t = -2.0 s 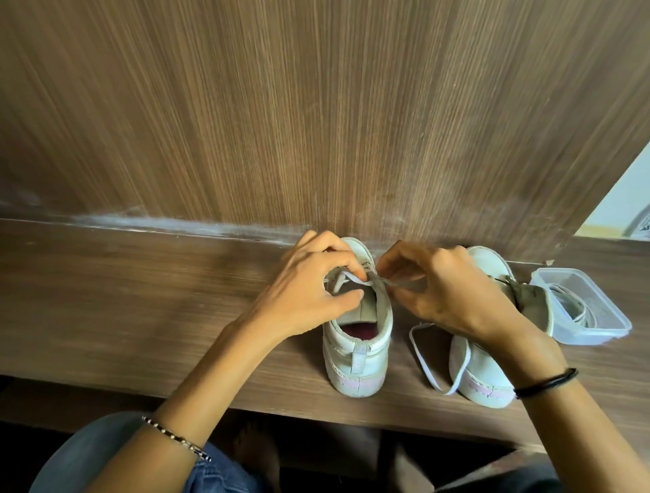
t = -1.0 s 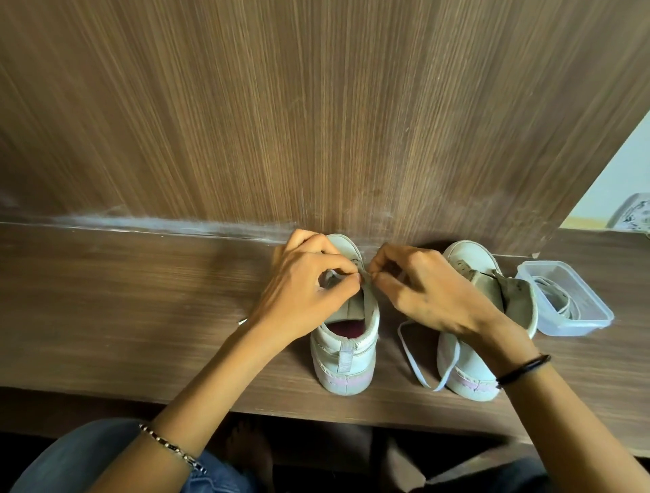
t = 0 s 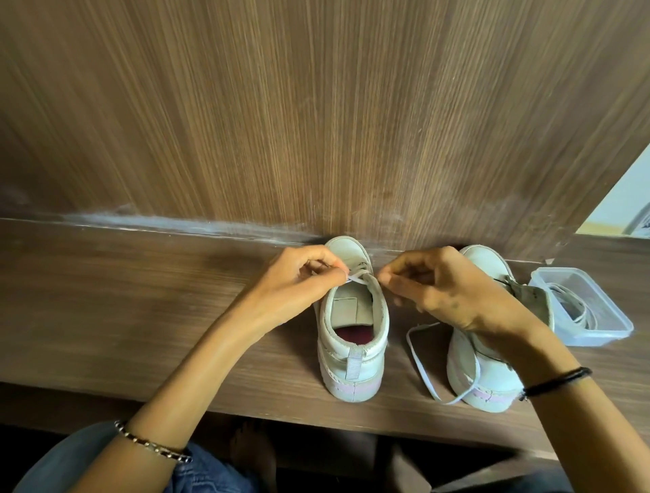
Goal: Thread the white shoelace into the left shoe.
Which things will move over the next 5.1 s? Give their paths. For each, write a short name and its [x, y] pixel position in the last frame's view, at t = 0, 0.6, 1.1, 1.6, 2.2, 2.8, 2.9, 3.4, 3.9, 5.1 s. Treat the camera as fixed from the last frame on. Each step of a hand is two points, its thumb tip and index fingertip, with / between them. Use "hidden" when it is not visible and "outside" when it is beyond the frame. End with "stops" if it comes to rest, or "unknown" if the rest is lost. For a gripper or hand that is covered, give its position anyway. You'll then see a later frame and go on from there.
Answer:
white sneaker with pink heel, left foot: [351, 322] [351, 322] [351, 322] [351, 322] [351, 322] [340, 330] stops
white shoelace: [355, 278] [351, 276] [350, 275] [349, 275] [347, 275] [347, 286] [348, 287] [343, 282] [345, 283] [342, 270]
left hand: [346, 274]/[351, 278] [333, 272]/[324, 294] [327, 275]/[316, 284] [330, 279]/[329, 289] [356, 275]/[333, 288] [326, 302]/[302, 301] [326, 299]/[302, 299] [331, 268]/[305, 302] [331, 255]/[312, 280] [347, 205]/[359, 218]
right hand: [377, 277]/[376, 287] [370, 272]/[384, 293] [373, 274]/[391, 293] [369, 270]/[381, 295] [356, 273]/[372, 293] [356, 318]/[384, 320] [355, 319]/[384, 321] [357, 281]/[381, 316] [368, 249]/[387, 284] [340, 221]/[346, 243]

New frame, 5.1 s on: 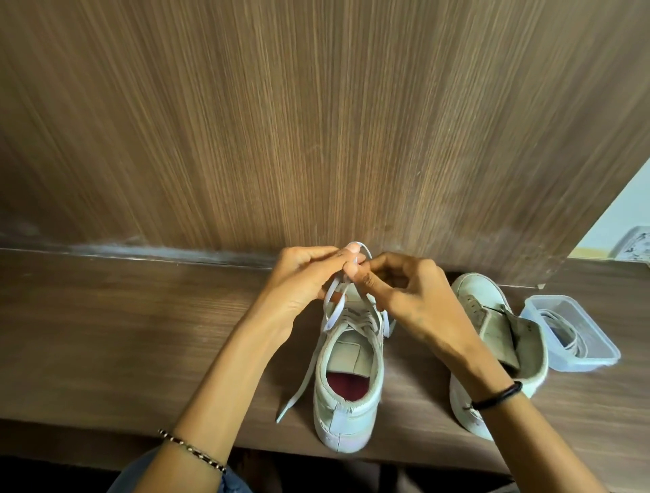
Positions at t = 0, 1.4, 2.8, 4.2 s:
white shoelace: [351, 310] [380, 312] [387, 201] [404, 193]
left hand: [355, 248]/[365, 259] [351, 265]/[359, 269] outside outside
right hand: [350, 267]/[355, 284] [395, 285]/[377, 272] outside outside

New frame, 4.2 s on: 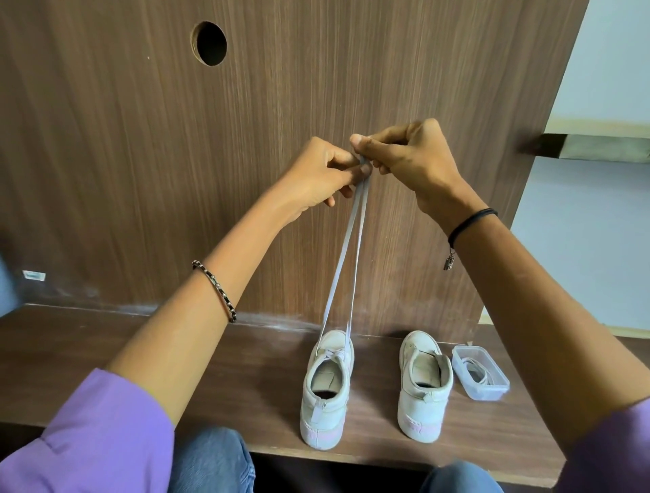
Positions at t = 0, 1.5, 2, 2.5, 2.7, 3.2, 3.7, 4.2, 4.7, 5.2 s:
white shoelace: [345, 267] [342, 262] [343, 254] [333, 319] [329, 343] [332, 341] [334, 331] [338, 334] [338, 342] [327, 345]
left hand: [365, 168]/[365, 178] [355, 164]/[347, 176] [352, 162]/[346, 176] [323, 270]/[321, 278] [315, 310]/[308, 302] [330, 349]/[323, 354] [337, 341]/[337, 339] [341, 347]/[329, 348] [333, 345]/[331, 352] [336, 333]/[322, 349]
right hand: [360, 139]/[365, 155] [340, 228]/[353, 241] [324, 343]/[328, 344] [333, 351]/[331, 348] [340, 346]/[334, 343] [338, 335]/[334, 335] [331, 317]/[331, 319] [345, 307]/[346, 308] [341, 335]/[352, 331] [322, 354]/[334, 348]

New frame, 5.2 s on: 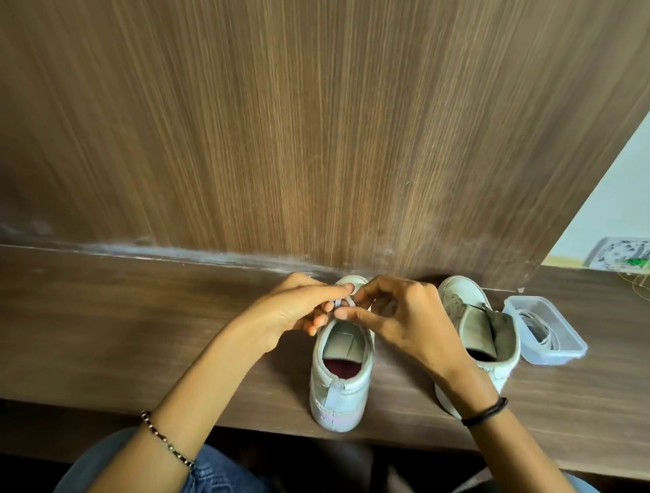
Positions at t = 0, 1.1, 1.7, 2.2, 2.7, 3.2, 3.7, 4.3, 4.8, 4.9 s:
white shoelace: [345, 304] [348, 308] [344, 311] [347, 312] [349, 314] [350, 316] [350, 315] [352, 302] [355, 296] [357, 297]
left hand: [358, 287]/[338, 310] [363, 284]/[345, 308] [311, 293]/[281, 304] [347, 294]/[321, 322] [340, 306]/[331, 322] [323, 311]/[313, 320] [320, 271]/[324, 295] [342, 256]/[353, 269] [351, 280]/[355, 281] [356, 283]/[351, 273]
right hand: [339, 318]/[355, 308] [354, 308]/[352, 304] [388, 303]/[387, 313] [364, 317]/[371, 328] [368, 322]/[375, 332] [381, 316]/[392, 336] [391, 281]/[396, 312] [384, 252]/[367, 261] [366, 278]/[360, 275] [362, 282]/[364, 275]

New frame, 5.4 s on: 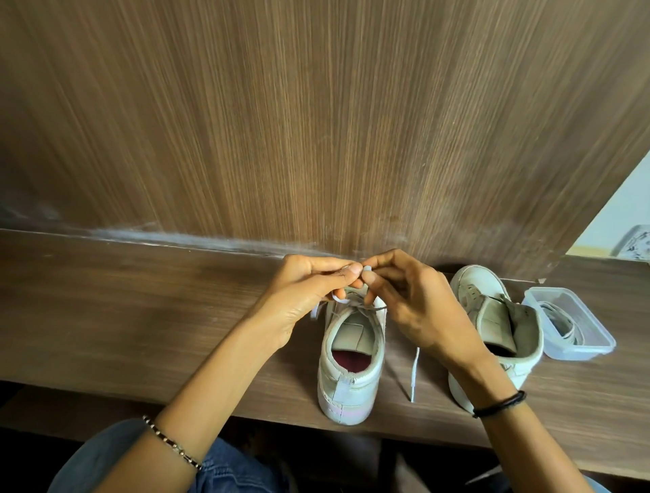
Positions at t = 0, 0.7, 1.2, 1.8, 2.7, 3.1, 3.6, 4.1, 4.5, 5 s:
white shoelace: [361, 292] [369, 296] [356, 293] [356, 286] [360, 297] [360, 296] [357, 304] [364, 308] stops
left hand: [355, 271]/[360, 268] [367, 270]/[368, 274] [349, 273]/[360, 272] [330, 254]/[339, 270] [318, 233]/[331, 256] [315, 235]/[326, 261] [310, 250]/[316, 277] [353, 333]/[357, 252] [341, 332]/[354, 273] [346, 329]/[360, 274]
right hand: [366, 277]/[363, 273] [384, 267]/[378, 260] [358, 293]/[357, 274] [403, 276]/[397, 274] [409, 259]/[405, 273] [407, 259]/[408, 278] [399, 279]/[407, 301] [356, 330]/[374, 297] [365, 328]/[382, 304] [359, 327]/[374, 304]

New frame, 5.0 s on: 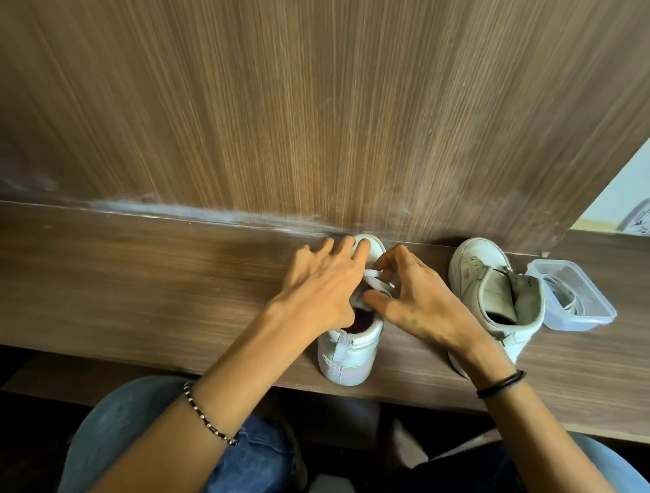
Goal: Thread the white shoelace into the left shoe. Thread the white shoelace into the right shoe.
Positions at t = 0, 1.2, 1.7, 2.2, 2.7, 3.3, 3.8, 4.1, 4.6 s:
white sneaker with pink heel, left foot: [350, 313] [348, 275] [307, 292] [287, 288] [279, 285] stops
white sneaker with pink heel, right foot: [495, 308] [495, 308] [495, 308] [495, 308] [495, 308] [495, 319] [495, 317] [460, 316] [403, 318]
white shoelace: [370, 278] [354, 254] [312, 258] [295, 255] [285, 251] stops
left hand: [347, 299]/[362, 244] [325, 269]/[317, 276] [291, 265]/[277, 266] [272, 256]/[259, 254] [374, 235]/[369, 239] [491, 261]/[460, 268] [477, 271]/[460, 275] [443, 267]/[426, 282] [401, 260]/[378, 263]
right hand: [361, 296]/[376, 274] [353, 284]/[379, 280] [329, 275]/[344, 291] [294, 265]/[308, 286] [378, 261]/[380, 267] [506, 274]/[511, 268] [529, 281]/[537, 268] [492, 286]/[495, 278] [434, 267]/[436, 273]

